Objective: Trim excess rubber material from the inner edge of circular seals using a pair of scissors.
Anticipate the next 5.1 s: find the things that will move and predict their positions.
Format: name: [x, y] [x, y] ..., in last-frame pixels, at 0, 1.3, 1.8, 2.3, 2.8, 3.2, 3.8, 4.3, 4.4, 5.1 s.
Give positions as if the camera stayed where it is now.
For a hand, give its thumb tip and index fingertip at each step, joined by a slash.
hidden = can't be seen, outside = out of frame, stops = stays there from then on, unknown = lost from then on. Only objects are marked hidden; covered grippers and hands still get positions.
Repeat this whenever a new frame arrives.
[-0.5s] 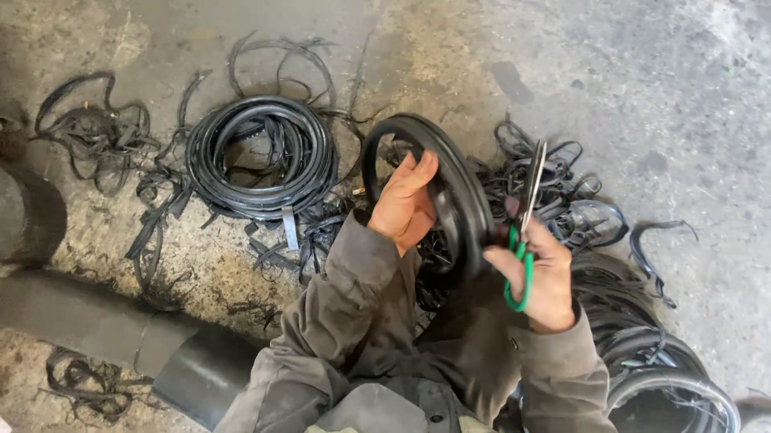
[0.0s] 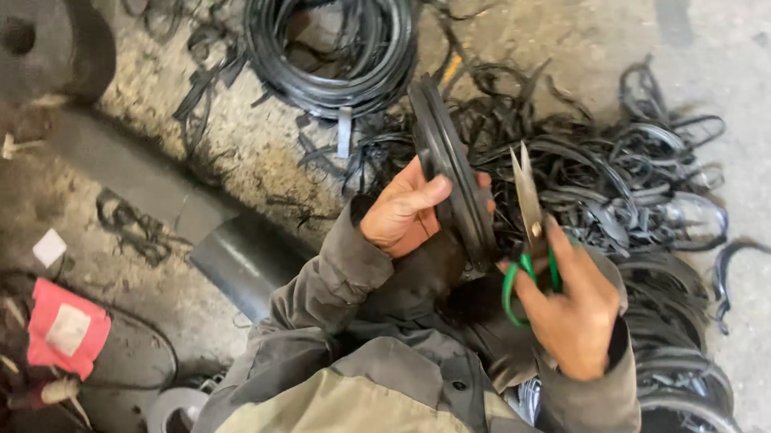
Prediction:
black rubber ring seal: [453, 172] [431, 170] [431, 172] [431, 179] [437, 178] [454, 193] [428, 171] [433, 174] [433, 174] [431, 181]
green-handled scissors: [534, 238] [508, 256] [510, 251] [505, 243] [496, 213] [491, 234] [515, 273] [506, 267] [505, 266] [501, 253]
left hand: [439, 179]/[464, 149] [424, 179]/[444, 171] [431, 187]/[448, 177] [440, 201]/[455, 187] [468, 246]/[485, 218] [420, 166]/[467, 167] [417, 165]/[427, 158] [422, 170]/[434, 163] [424, 173]/[435, 166] [434, 189]/[441, 174]
right hand: [509, 269]/[550, 217] [510, 287]/[504, 277] [517, 288]/[503, 273] [511, 280]/[502, 270] [505, 258]/[493, 231] [478, 266]/[497, 227] [508, 295]/[509, 294] [499, 296]/[503, 288] [500, 296]/[501, 286] [508, 292]/[493, 276]

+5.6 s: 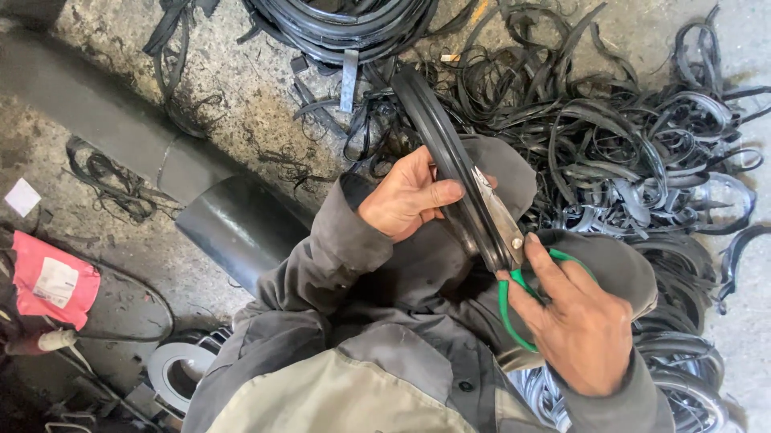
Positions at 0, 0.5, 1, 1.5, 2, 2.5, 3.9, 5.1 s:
black rubber ring seal: [452, 168] [445, 169] [445, 167] [466, 174] [476, 165] [456, 152] [459, 164] [450, 164]
green-handled scissors: [518, 248] [512, 232] [510, 212] [511, 218] [539, 225] [539, 268] [524, 241] [528, 271]
left hand: [457, 187]/[468, 167] [457, 195]/[464, 168] [475, 221]/[483, 188] [490, 274]/[498, 252] [470, 176]/[493, 166] [442, 146]/[465, 142] [458, 177]/[475, 164] [446, 170]/[469, 161]
right hand: [516, 290]/[505, 269] [513, 277]/[513, 241] [504, 255]/[521, 208] [495, 253]/[511, 211] [512, 262]/[540, 218] [529, 302]/[534, 293] [523, 279]/[513, 269] [523, 308]/[521, 298]

